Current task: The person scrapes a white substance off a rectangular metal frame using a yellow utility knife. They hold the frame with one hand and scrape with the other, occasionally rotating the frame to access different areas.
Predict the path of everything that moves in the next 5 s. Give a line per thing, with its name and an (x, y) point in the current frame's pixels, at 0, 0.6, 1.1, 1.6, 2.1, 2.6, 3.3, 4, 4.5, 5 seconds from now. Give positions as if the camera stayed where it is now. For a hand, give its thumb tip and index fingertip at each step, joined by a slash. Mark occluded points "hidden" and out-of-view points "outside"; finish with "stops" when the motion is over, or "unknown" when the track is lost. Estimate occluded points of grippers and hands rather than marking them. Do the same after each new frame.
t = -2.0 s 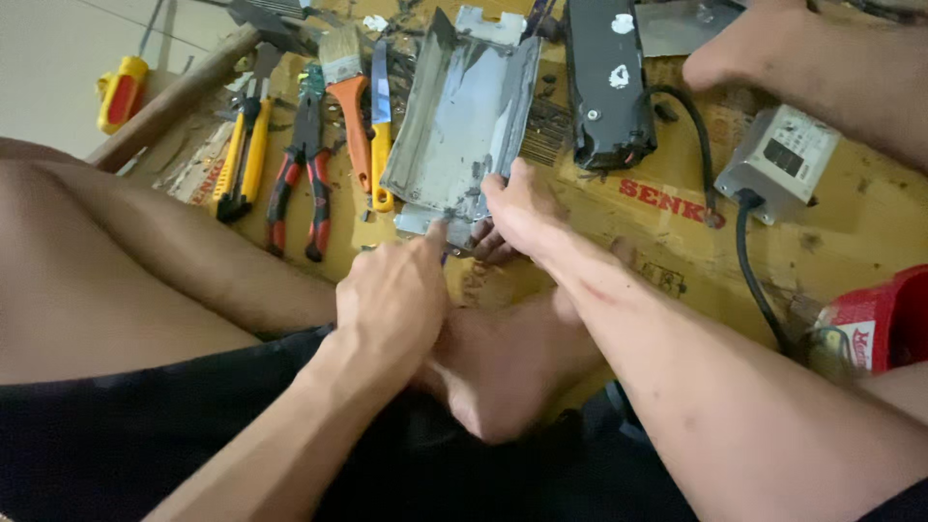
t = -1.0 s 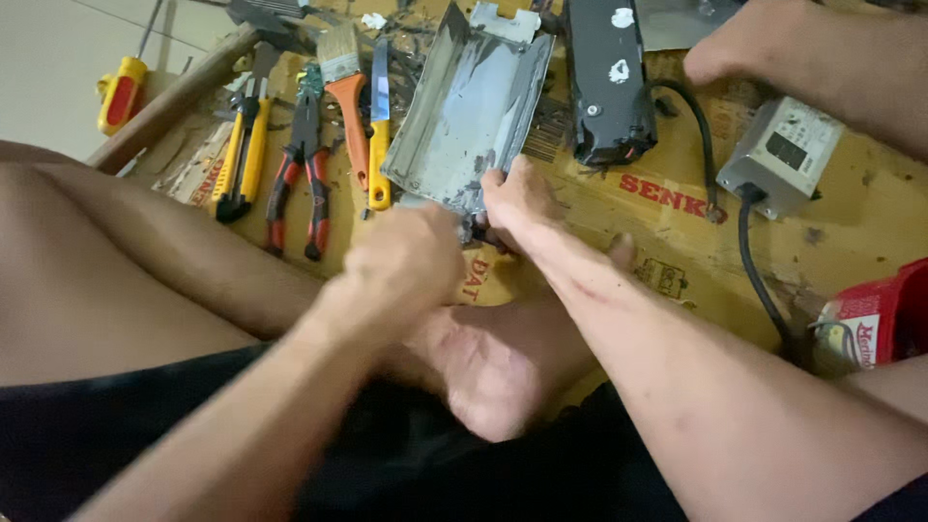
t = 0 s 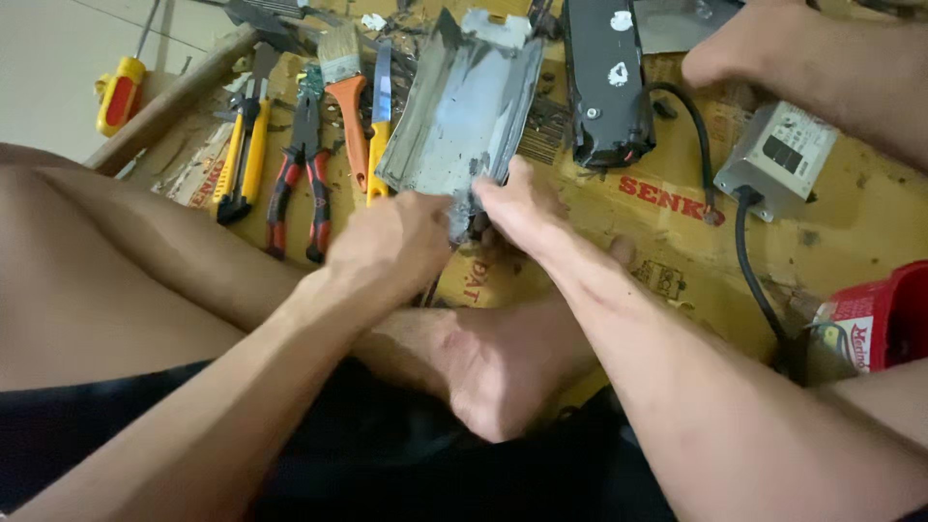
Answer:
grey rectangular metal frame: (464, 119) (491, 108) (492, 126) (492, 129) (483, 133) (485, 137) (474, 142) stops
yellow-handled knife: (380, 128) (380, 128) (380, 128) (380, 128) (380, 128) (380, 128) (381, 91) (436, 219) (428, 224) (435, 234)
orange-handled paintbrush: (347, 96) (343, 78) (495, 144) (522, 159) (357, 56) (338, 141) stops
amber-handled screwdriver: (410, 216) (361, 209) stops
left hand: (442, 212)/(438, 231) (367, 123)/(330, 129) (450, 159)/(437, 172) (477, 163)/(436, 189) (341, 95)/(341, 106) (370, 222)/(348, 224) (342, 121)/(341, 133) (400, 235)/(399, 246) (413, 232)/(397, 238) (401, 240)/(398, 243)
right hand: (480, 183)/(504, 182) (535, 181)/(543, 134) (556, 170)/(545, 162) (565, 172)/(542, 171) (539, 191)/(534, 181) (533, 205)/(550, 188) (535, 177)/(546, 169) (505, 204)/(521, 235) stops

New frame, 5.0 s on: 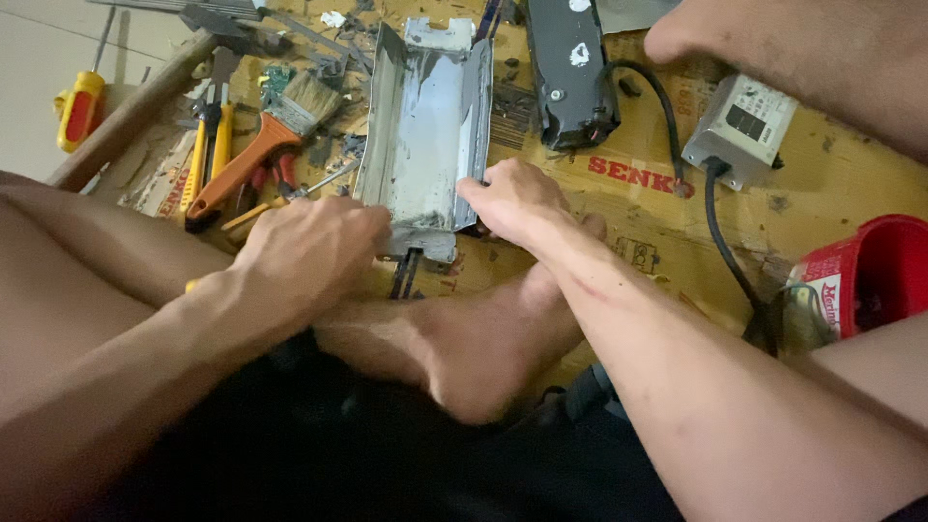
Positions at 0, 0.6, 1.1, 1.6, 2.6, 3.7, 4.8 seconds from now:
yellow-handled knife: (399, 226) (403, 215) (222, 299) (410, 234) (374, 220) hidden (397, 227)
left hand: (364, 235)/(362, 238) (374, 245)/(366, 258) (368, 241)/(371, 267) (374, 242)/(371, 255) (346, 236)/(338, 256) (317, 211)/(316, 238) (371, 243)/(368, 260)
right hand: (465, 185)/(487, 215) (467, 186)/(486, 213) (465, 183)/(484, 210) (465, 187)/(486, 214) (466, 182)/(475, 209) (453, 189)/(453, 215) (454, 189)/(460, 213)

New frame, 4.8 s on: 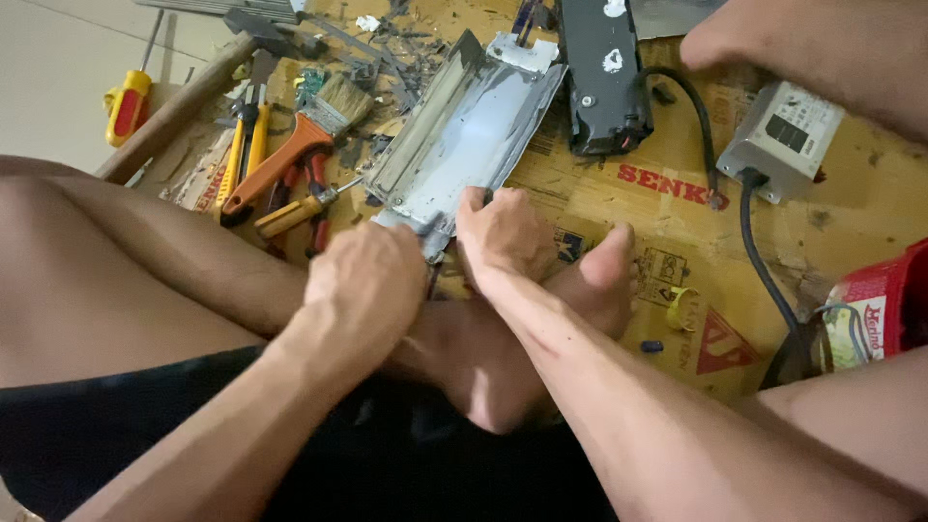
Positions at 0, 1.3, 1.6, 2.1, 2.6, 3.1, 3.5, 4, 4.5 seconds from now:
grey rectangular metal frame: (465, 139) (460, 135) (458, 135) (440, 128) (437, 133) (439, 130) stops
yellow-handled knife: (425, 229) (422, 211) (437, 228) (265, 209) (296, 143) (291, 143) (270, 112) (265, 133) (271, 250)
left hand: (397, 244)/(394, 260) (375, 226)/(376, 251) (403, 247)/(392, 261) (404, 221)/(385, 229) (416, 180)/(394, 195) (417, 203)/(388, 211) (412, 169)/(392, 178) (417, 181)/(394, 186) (422, 231)/(406, 243)
right hand: (483, 194)/(487, 217) (487, 185)/(494, 213) (490, 183)/(502, 208) (485, 180)/(507, 207) (467, 181)/(492, 210) (476, 177)/(500, 203) (475, 178)/(495, 215) (473, 167)/(491, 204) (470, 178)/(492, 201)

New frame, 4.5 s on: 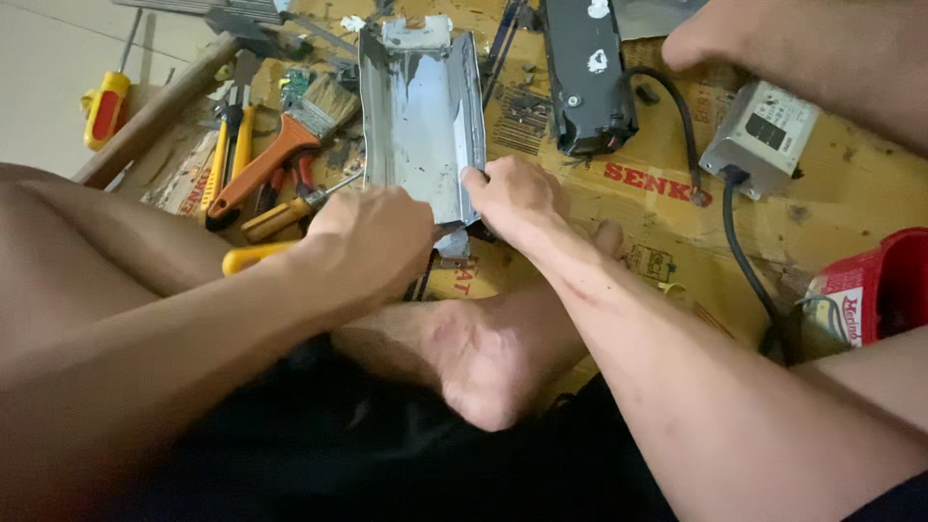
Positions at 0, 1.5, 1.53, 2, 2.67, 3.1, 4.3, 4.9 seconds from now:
grey rectangular metal frame: (422, 129) (456, 128) (453, 128) (453, 126) (480, 147) (477, 160) (485, 174) (485, 167)
yellow-handled knife: (261, 257) (259, 247) (259, 247) (369, 124) stops
amber-handled screwdriver: (307, 204) (307, 204) (307, 204) (295, 167) (349, 161) (359, 101) hidden hidden
left hand: (412, 234)/(396, 246) (309, 168)/(303, 154) (304, 169)/(294, 145) (305, 212)/(309, 201) (372, 193)/(380, 199) (394, 137)/(413, 135) (425, 146)/(429, 152) (432, 153)/(427, 162)
right hand: (459, 180)/(481, 202) (510, 188)/(525, 148) (509, 188)/(528, 141) (522, 174)/(530, 159) (524, 154)/(554, 125) (490, 144)/(540, 116) (510, 160)/(540, 102) (512, 160)/(543, 107)

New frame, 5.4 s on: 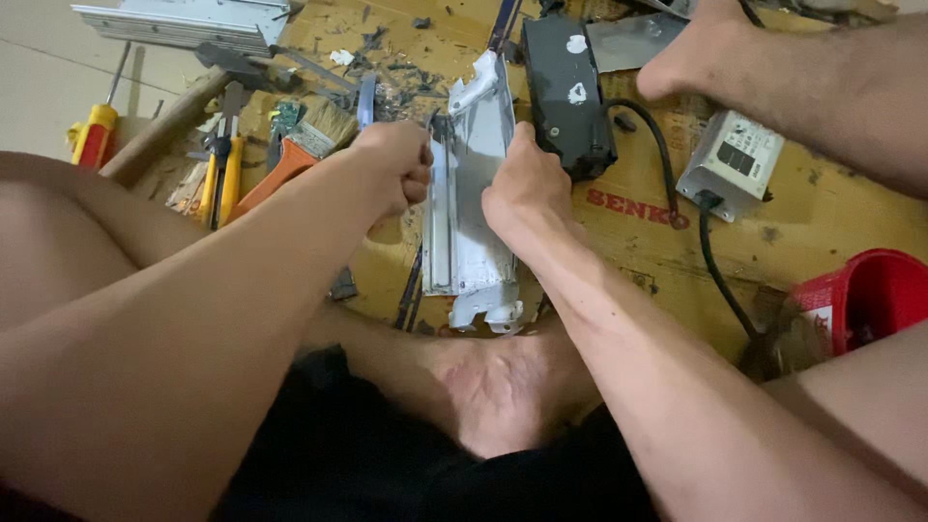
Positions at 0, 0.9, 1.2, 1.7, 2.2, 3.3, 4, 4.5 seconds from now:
grey rectangular metal frame: (470, 196) (453, 186) (456, 178) (461, 218) (461, 175) (453, 185) (459, 226) (445, 229)
left hand: (413, 141)/(424, 148) (469, 231)/(483, 236) (480, 203)/(492, 198) (484, 150)/(496, 132) (472, 200)/(480, 191) (479, 204)/(491, 197) (478, 160)/(473, 153) (460, 151)/(475, 126)
right hand: (500, 187)/(524, 142) (506, 194)/(520, 216) (494, 204)/(504, 218) (484, 226)/(496, 234) (469, 234)/(503, 211) (476, 235)/(508, 221) (481, 228)/(490, 231) (464, 223)/(480, 226)

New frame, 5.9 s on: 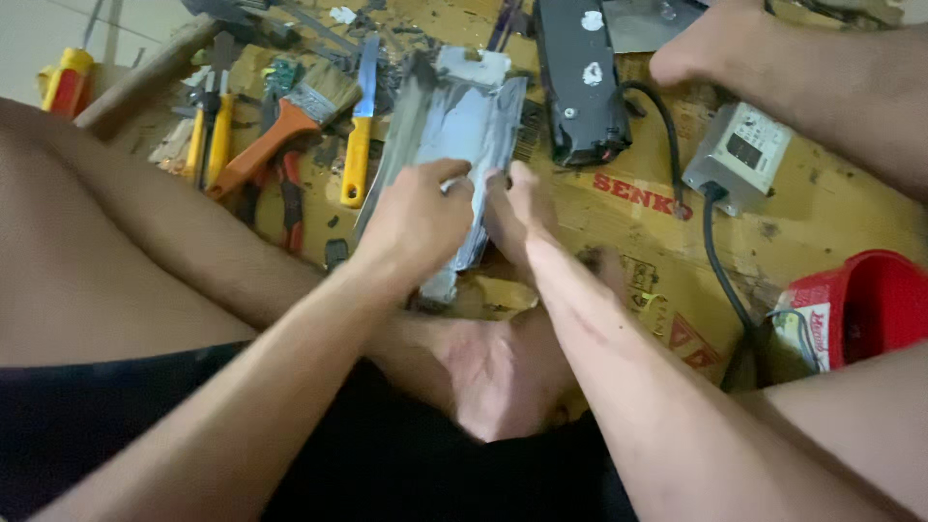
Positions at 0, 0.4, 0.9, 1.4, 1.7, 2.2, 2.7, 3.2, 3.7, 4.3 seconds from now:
grey rectangular metal frame: (452, 151) (433, 142) (443, 141) (437, 141) (446, 139) (454, 127) (462, 127) (467, 148) (479, 162) (490, 158)
amber-handled screwdriver: hidden (399, 215) (408, 222) (415, 225) hidden hidden hidden hidden hidden hidden
left hand: (463, 180)/(471, 171) (394, 229)/(401, 219) (372, 244)/(384, 258) (395, 252)/(400, 250) (402, 240)/(411, 225) (405, 215)/(411, 199) (407, 212)/(417, 205) (428, 149)/(429, 154) (401, 131)/(413, 140) (383, 72)/(377, 63)
right hand: (491, 174)/(493, 197) (458, 174)/(470, 172) (463, 183)/(507, 126) (474, 169)/(507, 123) (471, 170)/(506, 131) (482, 163)/(515, 123) (486, 165)/(511, 136) (537, 117)/(495, 152) (550, 133)/(528, 153) (522, 180)/(542, 152)

